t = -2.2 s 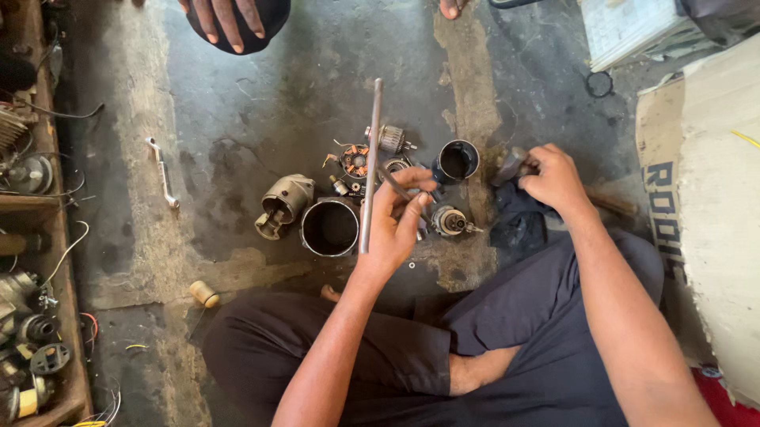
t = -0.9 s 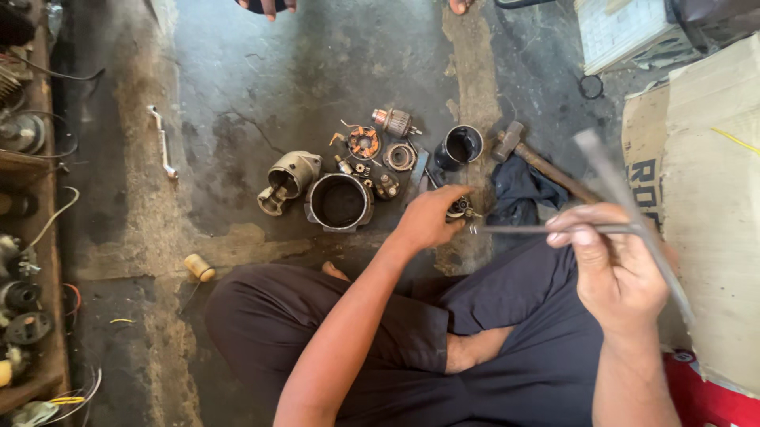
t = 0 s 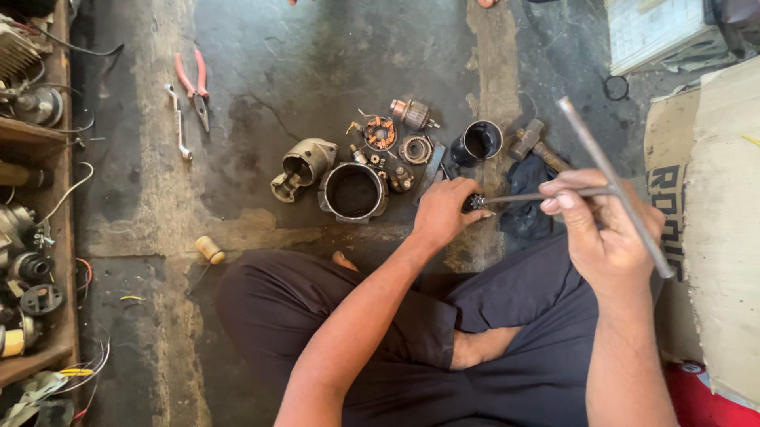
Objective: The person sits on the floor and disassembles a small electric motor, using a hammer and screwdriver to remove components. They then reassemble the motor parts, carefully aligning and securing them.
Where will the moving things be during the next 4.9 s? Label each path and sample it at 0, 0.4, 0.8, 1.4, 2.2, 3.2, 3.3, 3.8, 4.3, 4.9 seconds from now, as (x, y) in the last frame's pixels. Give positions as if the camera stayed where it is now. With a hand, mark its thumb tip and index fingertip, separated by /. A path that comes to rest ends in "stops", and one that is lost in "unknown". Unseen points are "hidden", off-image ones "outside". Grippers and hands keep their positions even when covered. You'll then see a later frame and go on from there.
metal T-handle socket wrench: (564, 193) (581, 201) (543, 196) (544, 184) (557, 188) (413, 173) (422, 199) (415, 200) (393, 208) (410, 213)
wooden-handled hammer: (549, 157) (549, 157) (549, 157) (617, 173) outside (575, 177) stops
dark cloth rag: (526, 193) (526, 193) (526, 193) (526, 193) (526, 193) (526, 193) (527, 210) (479, 196) (526, 212) (529, 203)
left hand: (489, 216)/(478, 194) (494, 216)/(491, 191) (490, 203)/(493, 192) (492, 197)/(493, 187) (491, 199)/(498, 187) (421, 185)/(424, 178) (424, 185)/(423, 175) (423, 190)/(411, 171) (365, 150)/(361, 130) (415, 172)/(424, 161)
right hand: (561, 189)/(567, 176) (539, 190)/(562, 178) (580, 168)/(579, 151) (545, 158)/(560, 138) (738, 176)/(722, 141) (518, 197)/(531, 175) (521, 201)/(523, 187) (479, 222)/(477, 204) (551, 199)/(565, 182) (430, 251)/(429, 222)

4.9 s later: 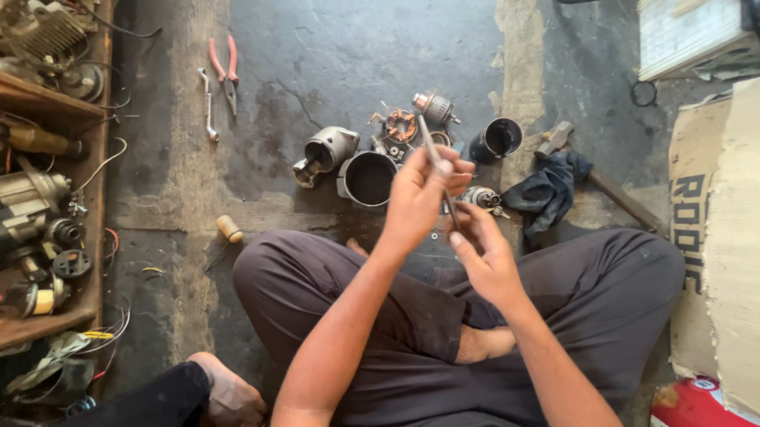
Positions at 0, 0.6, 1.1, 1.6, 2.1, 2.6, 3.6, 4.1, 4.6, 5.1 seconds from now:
metal T-handle socket wrench: (446, 190) (548, 128) (522, 114) (528, 133) stops
screwdriver with wooden barrel handle: (229, 229) (229, 229) (229, 229) (228, 235) (221, 216) (548, 236) (565, 237) (556, 247) (530, 211) (513, 201)
left hand: (448, 159)/(456, 149) (242, 222)/(242, 213) (230, 305)/(229, 291) (238, 241)/(221, 232) (219, 223)/(222, 226) (523, 236)/(520, 232) (478, 190)/(482, 189) (500, 214)/(485, 192) stops
right hand: (455, 238)/(456, 210) (548, 138)/(535, 136) (518, 181)/(524, 160) (527, 203)/(524, 191) (535, 204)/(544, 185) (528, 236)/(529, 224) (554, 223)/(557, 219) (555, 223)/(553, 209) (525, 213)/(521, 203) (517, 208)/(515, 203)

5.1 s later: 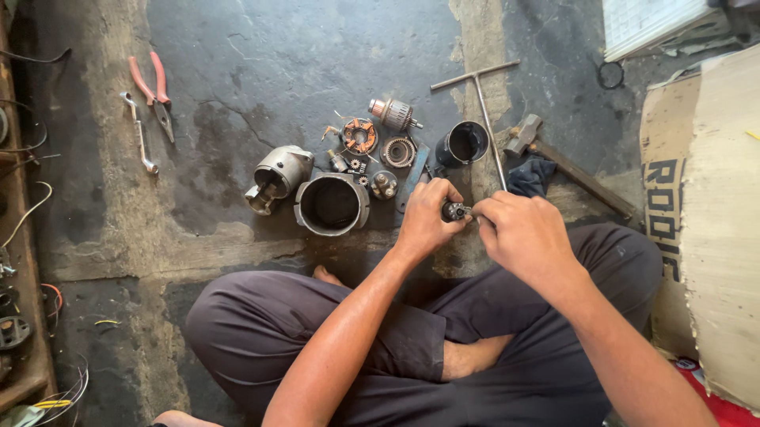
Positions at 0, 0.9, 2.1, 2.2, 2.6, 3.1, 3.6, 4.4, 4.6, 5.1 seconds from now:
left hand: (467, 219)/(452, 202) (461, 223)/(466, 205) (458, 223)/(471, 204) (459, 222)/(471, 203) (464, 225)/(474, 207) (461, 222)/(470, 207) (462, 221)/(471, 206) (469, 224)/(473, 203) stops
right hand: (481, 222)/(480, 215) (480, 216)/(477, 208) (480, 225)/(485, 223) (480, 220)/(483, 218) (487, 213)/(483, 204) (484, 221)/(483, 214) (477, 236)/(476, 227) (486, 238)/(478, 225) (486, 224)/(480, 216) (477, 224)/(479, 223)

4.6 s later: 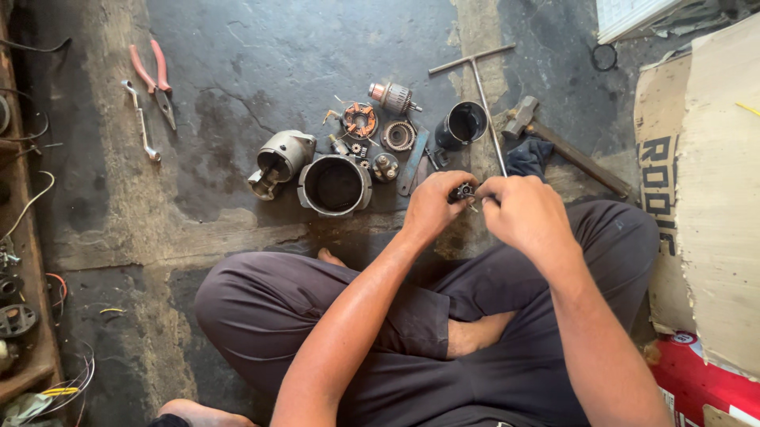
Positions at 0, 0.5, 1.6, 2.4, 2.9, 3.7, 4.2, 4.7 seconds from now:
dark cloth rag: (526, 159) (526, 159) (526, 159) (526, 159) (514, 177) (503, 179) (504, 171) (513, 160)
screwdriver with wooden barrel handle: (479, 195) hidden (514, 170) hidden hidden hidden hidden (508, 216)
left hand: (469, 203)/(472, 181) (466, 202)/(472, 179) (470, 196)/(471, 180) (468, 196)/(470, 182) (465, 197)/(466, 180) (468, 194)/(468, 180) (481, 191)/(468, 176) (473, 194)/(462, 172)
right hand: (486, 198)/(480, 192) (477, 201)/(479, 200) (535, 165)/(538, 166) (512, 173)/(527, 173) (503, 168)/(520, 177) (502, 167)/(516, 162) (503, 158)/(514, 159) (513, 189)/(518, 162)

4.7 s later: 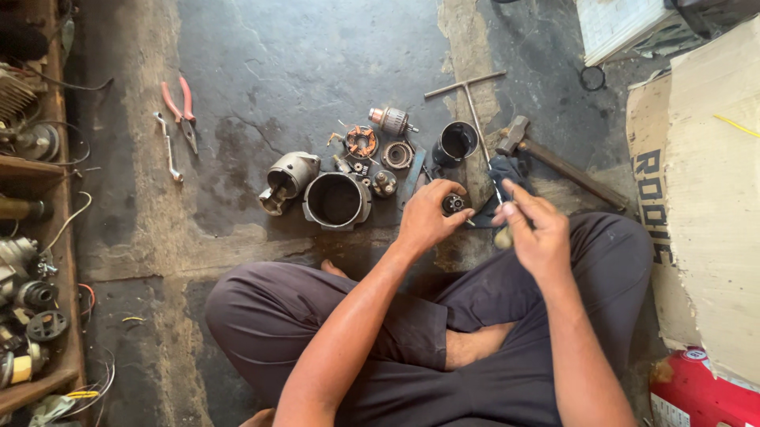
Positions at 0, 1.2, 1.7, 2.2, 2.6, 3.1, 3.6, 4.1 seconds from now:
screwdriver with wooden barrel handle: (505, 235) (518, 176) (514, 183) (522, 194) (524, 214) (530, 202) (521, 219) (521, 224)
left hand: (470, 213)/(459, 192) (469, 229)/(467, 201) (466, 227)/(465, 202) (459, 226)/(466, 203) (463, 223)/(464, 201) (464, 225)/(464, 201) (467, 225)/(462, 201) (458, 222)/(463, 200)
right hand: (509, 208)/(513, 182) (484, 199)/(478, 197) (482, 201)/(476, 200) (482, 206)/(479, 203) (478, 211)/(479, 207) stops

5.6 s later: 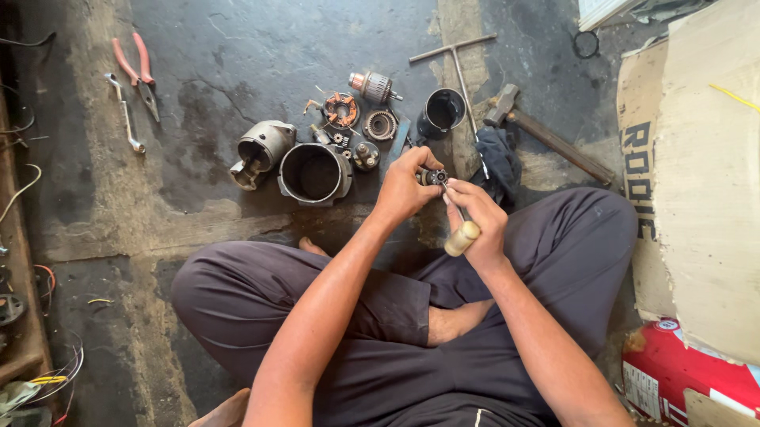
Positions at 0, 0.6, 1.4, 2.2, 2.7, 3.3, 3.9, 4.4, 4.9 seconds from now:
screwdriver with wooden barrel handle: (462, 237) (456, 237) (511, 205) (535, 165) (518, 162) (512, 161) (565, 193) (537, 241) (536, 229)
starter drive shaft and pinion assembly: (433, 178) (436, 177) (441, 180) (413, 158) (418, 180) (413, 194) (412, 216) (415, 230) (421, 229)
left hand: (440, 187)/(434, 168) (442, 184)/(435, 166) (437, 200)/(449, 168) (401, 134)/(423, 150) (407, 140)/(426, 165) (389, 150)/(424, 173) (383, 202)/(426, 204) (389, 198)/(433, 217) (394, 184)/(440, 221)
right hand: (449, 199)/(451, 192) (444, 198)/(448, 193) (478, 177)/(482, 174) (491, 159)/(486, 159) (483, 159)/(472, 164) (480, 159)/(469, 167) (501, 197)/(489, 199) (461, 223)/(457, 222) (459, 229)/(454, 230)

